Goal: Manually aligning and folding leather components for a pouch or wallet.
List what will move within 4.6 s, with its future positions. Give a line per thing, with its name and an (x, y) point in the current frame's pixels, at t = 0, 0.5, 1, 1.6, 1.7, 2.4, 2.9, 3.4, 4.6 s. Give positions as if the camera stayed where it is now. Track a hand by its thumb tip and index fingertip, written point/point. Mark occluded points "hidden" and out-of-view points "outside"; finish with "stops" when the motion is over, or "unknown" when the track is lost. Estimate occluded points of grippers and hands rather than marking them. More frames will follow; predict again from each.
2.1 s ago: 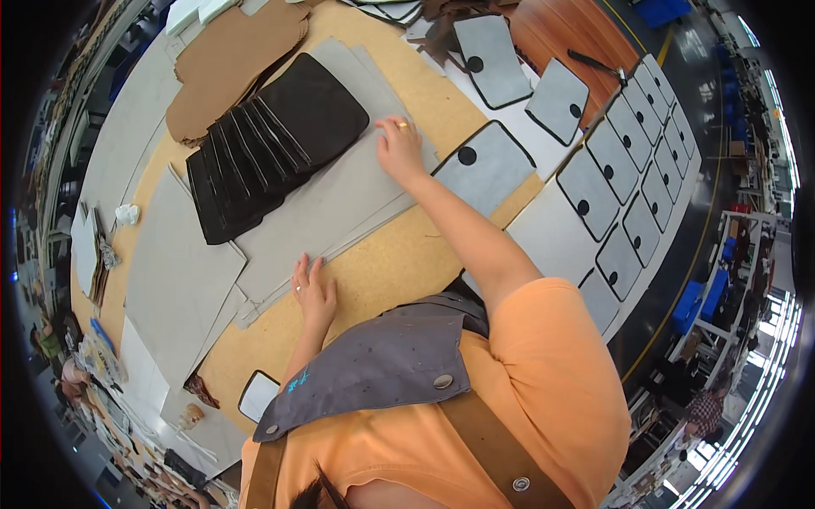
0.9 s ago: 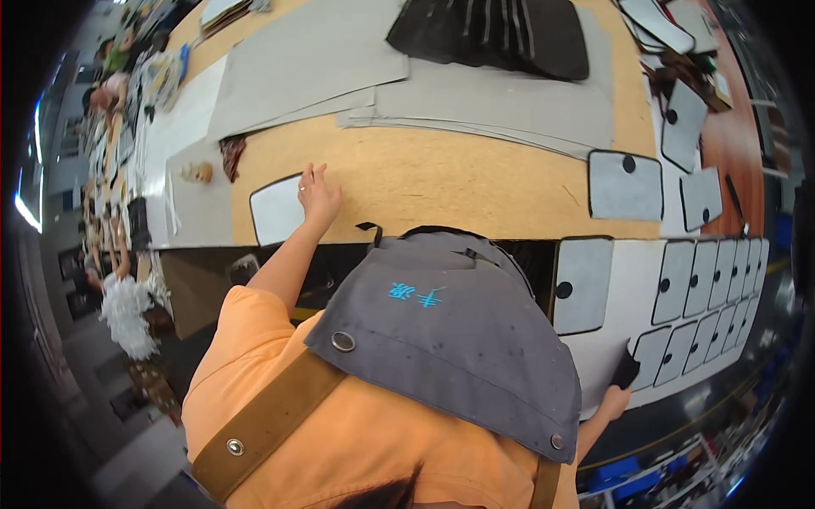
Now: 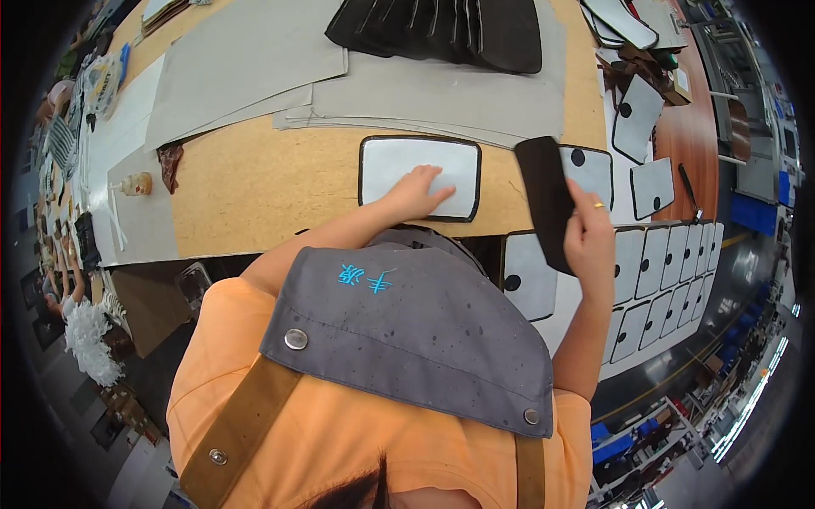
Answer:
black leather panel with grey backing: (548, 204) (422, 167) (403, 188) (374, 176) (376, 177) (374, 176) (376, 177) (380, 176) (383, 175)
left hand: (449, 194)/(435, 165) (371, 160)/(379, 160) (365, 187)/(366, 193) (349, 179)/(350, 171) (350, 181)/(351, 171) (351, 181)/(356, 162) (351, 184)/(357, 160) (349, 188)/(360, 157) (364, 191)/(370, 160)
right hand: (580, 215)/(570, 182) (489, 188)/(486, 179) (475, 190)/(471, 186) (468, 201)/(464, 195) (470, 202)/(467, 197) (469, 204)/(465, 200) (470, 207)/(467, 203) (469, 207)/(465, 202) (461, 205)/(457, 201)

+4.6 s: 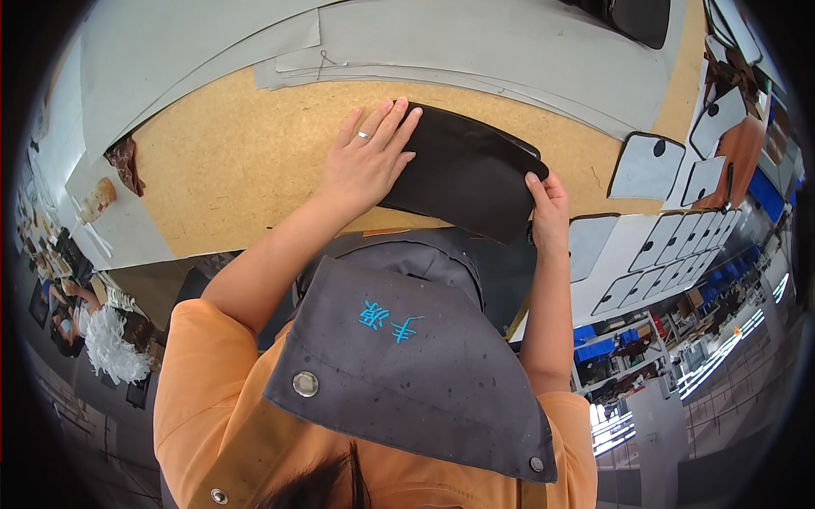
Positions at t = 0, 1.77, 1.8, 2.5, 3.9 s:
black leather panel with grey backing: (458, 172) (441, 164) (442, 164) (449, 162) (453, 159)
left hand: (406, 154)/(416, 113) (470, 180)/(498, 153) (471, 181)/(499, 154) (479, 171)/(511, 149) (480, 174)/(517, 160)
right hand: (529, 175)/(522, 166) (511, 160)/(507, 168) (510, 160)/(507, 168) (518, 167)/(507, 178) (495, 182)/(484, 190)

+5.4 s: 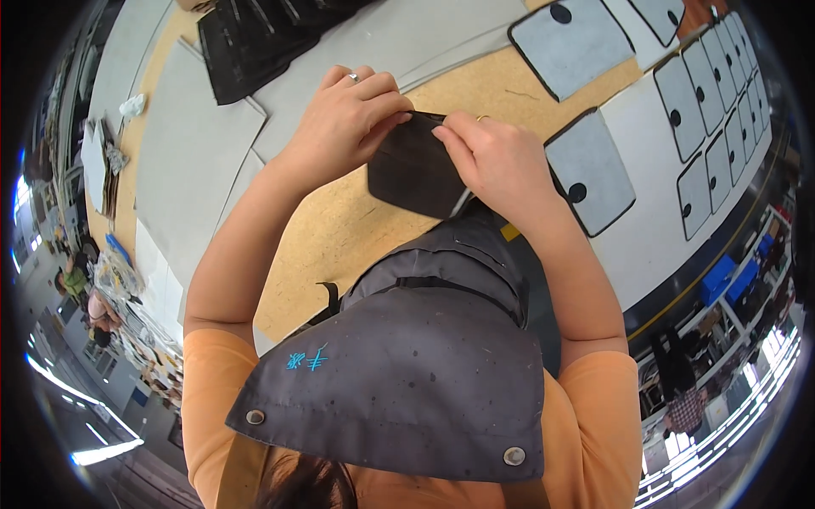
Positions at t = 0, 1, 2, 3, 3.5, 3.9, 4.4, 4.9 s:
black leather panel with grey backing: (415, 163) (422, 177) (394, 193) (406, 195) (408, 195) (383, 186) (422, 209) (418, 212)
black-edged leather panel with white backing: hidden (359, 159) (386, 151) (380, 155) (380, 155) (380, 155) (413, 188) (416, 196)
left hand: (397, 121)/(403, 109) (374, 210)/(380, 208) (425, 196)/(428, 187) (352, 217)/(344, 195) (345, 218)/(342, 208) (334, 194)/(334, 186) (373, 215)/(376, 208) (375, 218)/(372, 211)
right hand: (441, 134)/(461, 139) (390, 140)/(397, 122) (461, 95)/(470, 86) (477, 174)/(481, 190) (485, 157)/(490, 151) (439, 153)/(418, 143) (449, 195)/(442, 178) (412, 191)/(418, 186)

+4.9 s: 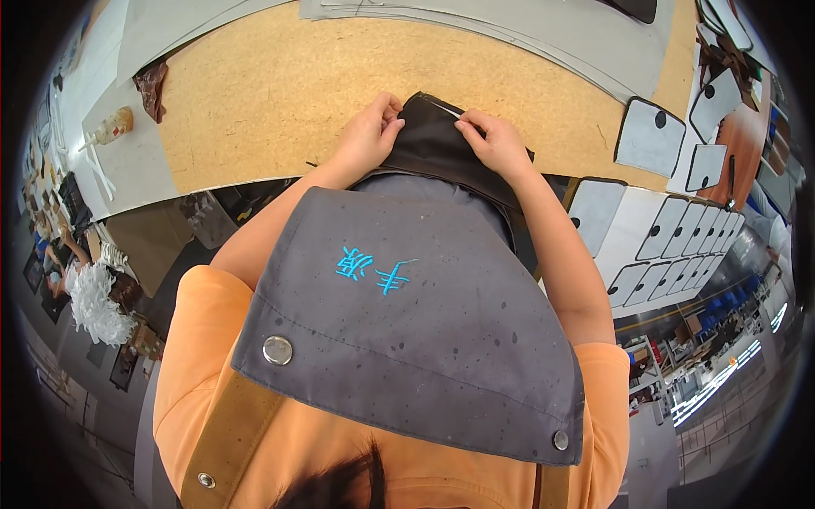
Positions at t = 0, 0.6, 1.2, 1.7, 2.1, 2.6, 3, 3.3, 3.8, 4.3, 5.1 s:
left hand: (400, 122)/(401, 113) (400, 126)/(412, 106) (390, 130)/(412, 109) (390, 139)/(416, 113) (390, 136)/(424, 111) (388, 133)/(435, 114) (386, 135)/(425, 109) (389, 134)/(424, 110) (394, 137)/(424, 109) (417, 152)/(444, 129) (428, 150)/(451, 130)
right hand: (459, 126)/(461, 126) (458, 125)/(461, 127) (457, 124)/(460, 127) (458, 134)/(464, 129) (498, 151)/(502, 145) (495, 148)/(500, 143) (478, 158)/(493, 144) (462, 137)/(469, 135) (471, 130)/(476, 129) stops

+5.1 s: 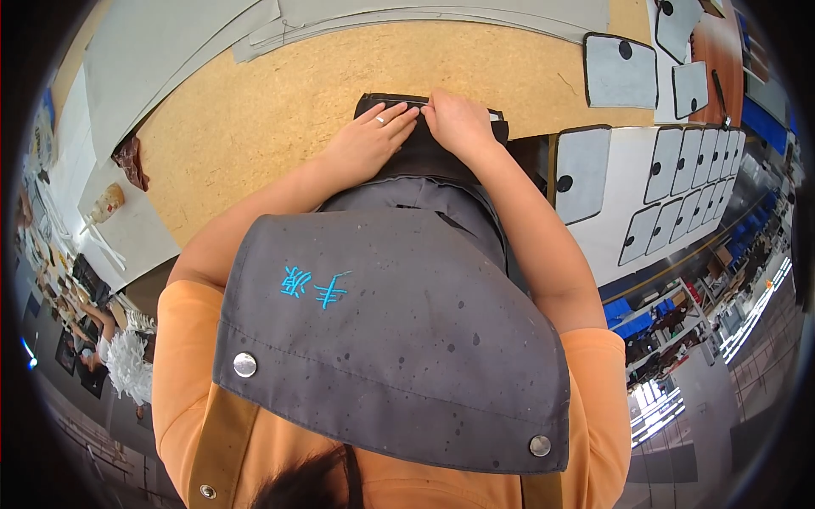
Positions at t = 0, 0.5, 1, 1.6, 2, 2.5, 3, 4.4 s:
left hand: (395, 147)/(413, 122) (400, 151)/(420, 118) (402, 152)/(430, 123) (429, 155)/(449, 124) (448, 152)/(466, 125) stops
right hand: (426, 114)/(440, 111) (480, 132)/(484, 128) (480, 124)/(487, 121) (476, 124)/(485, 122) (478, 128)/(492, 124) (494, 121)/(495, 124) (493, 118)/(499, 121) (493, 113)/(499, 118)

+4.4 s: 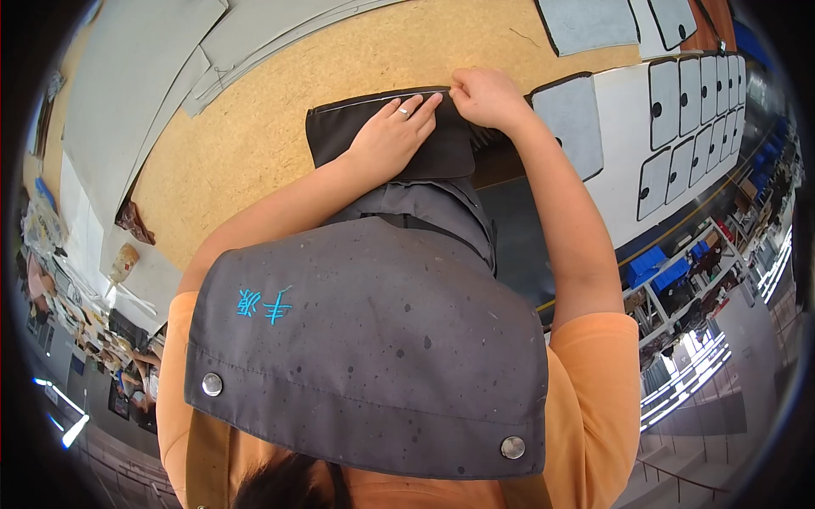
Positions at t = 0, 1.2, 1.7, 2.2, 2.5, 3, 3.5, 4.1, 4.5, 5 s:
black leather panel with grey backing: (391, 139) (391, 138) (388, 139) (389, 137) (387, 136) (389, 135) (382, 129) (360, 127) (366, 129) (378, 130)
black-edged leather panel with white backing: (387, 126) (388, 125) (387, 126) (387, 123) (385, 123) (387, 122) (379, 118) (360, 112) (361, 109) (373, 110)
left hand: (417, 140)/(429, 112) (422, 137)/(432, 110) (361, 154)/(372, 125) (373, 151)/(375, 110) (353, 159)/(354, 127) (352, 148)/(348, 111) (422, 175)/(423, 143) (287, 118)/(293, 91) (278, 104)/(281, 72) (297, 104)/(304, 62)
right hand: (456, 89)/(465, 92) (465, 120)/(449, 94) (425, 131)/(393, 113) (412, 131)/(384, 102) (426, 120)/(396, 95) (398, 126)/(364, 105) (456, 138)/(456, 162) (493, 73)/(484, 33) (505, 69)/(498, 43) (491, 63)/(492, 41)

